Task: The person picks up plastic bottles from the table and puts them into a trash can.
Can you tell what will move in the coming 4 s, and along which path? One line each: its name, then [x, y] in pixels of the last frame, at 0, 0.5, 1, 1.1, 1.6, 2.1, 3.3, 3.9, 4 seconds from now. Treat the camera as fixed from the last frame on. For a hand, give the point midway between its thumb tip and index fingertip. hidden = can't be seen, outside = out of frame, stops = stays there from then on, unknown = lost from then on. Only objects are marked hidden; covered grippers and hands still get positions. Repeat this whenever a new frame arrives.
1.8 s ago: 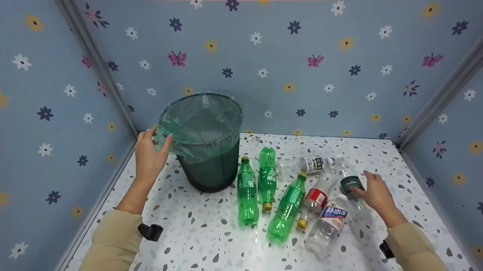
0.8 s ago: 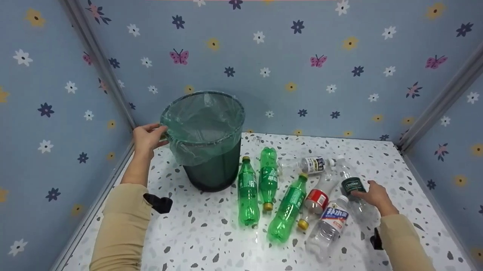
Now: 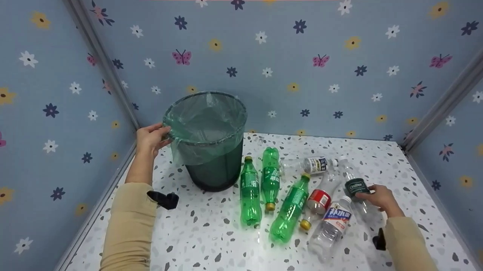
clear bottle with dark green label: [358, 190] [363, 184] [352, 167] [348, 164] [325, 143] [299, 125] [224, 106] [208, 122] [210, 131]
right hand: [358, 188] [363, 183] [353, 166] [350, 163] [328, 143] [302, 124] [228, 102] [208, 115] [205, 116]

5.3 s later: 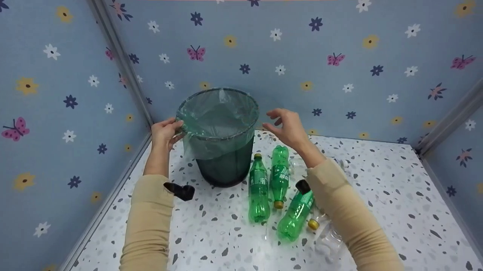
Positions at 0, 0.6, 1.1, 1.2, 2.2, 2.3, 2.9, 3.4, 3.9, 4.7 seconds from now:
clear bottle with blue and white label: [329, 239] [329, 239] [329, 239] [329, 239] [329, 239] [329, 239] [337, 224] [338, 224] [341, 225] [327, 197]
right hand: [259, 117] [292, 137] [313, 162] [319, 168] [354, 206] [353, 208] [347, 216] [347, 217] [356, 216] [350, 187]

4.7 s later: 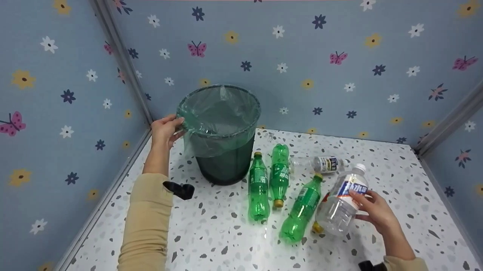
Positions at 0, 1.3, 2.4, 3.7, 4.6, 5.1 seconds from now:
clear bottle with blue and white label: [344, 201] [293, 117] [243, 93] hidden hidden hidden
right hand: [351, 186] [298, 103] [250, 81] [226, 110] [266, 132] [290, 149]

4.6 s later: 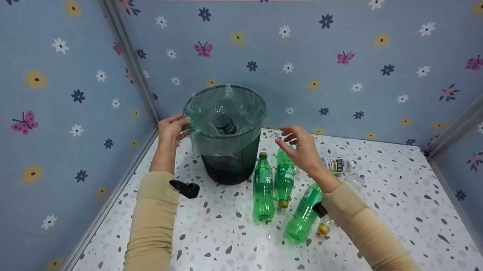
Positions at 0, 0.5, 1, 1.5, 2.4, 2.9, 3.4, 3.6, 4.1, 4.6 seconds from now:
clear bottle with red label and yellow cap: [327, 222] [327, 222] [327, 222] [327, 222] [338, 203] [337, 203] [337, 205] [339, 203] [333, 192] [310, 170]
right hand: [272, 132] [296, 150] [322, 170] [341, 183] [342, 196] [342, 197] [341, 196] [344, 193] [341, 176] [326, 149]

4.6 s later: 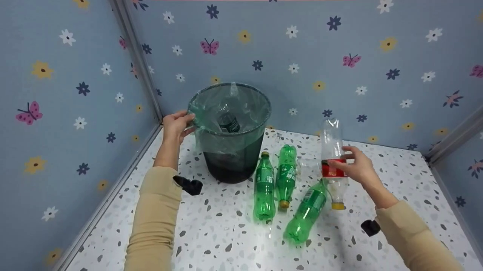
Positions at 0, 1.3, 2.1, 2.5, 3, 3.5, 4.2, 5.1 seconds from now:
clear bottle with red label and yellow cap: [334, 166] [281, 106] [249, 96] [242, 102] [239, 120] [242, 120] [244, 120] [252, 124]
right hand: [330, 150] [271, 94] [240, 89] [231, 96] [234, 106] [243, 104] [260, 100] [251, 97]

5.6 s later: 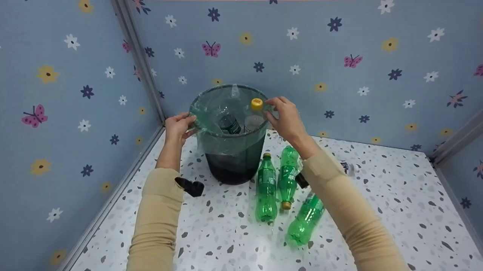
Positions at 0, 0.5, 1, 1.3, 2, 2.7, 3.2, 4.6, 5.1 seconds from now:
green bottle with yellow cap: [307, 216] [307, 216] [307, 216] [307, 216] [308, 213] [307, 213] [305, 203] [285, 137] [278, 114]
right hand: [259, 105] [277, 128] [298, 154] [310, 168] [318, 186] [313, 194] [313, 184] [297, 121] [292, 101]

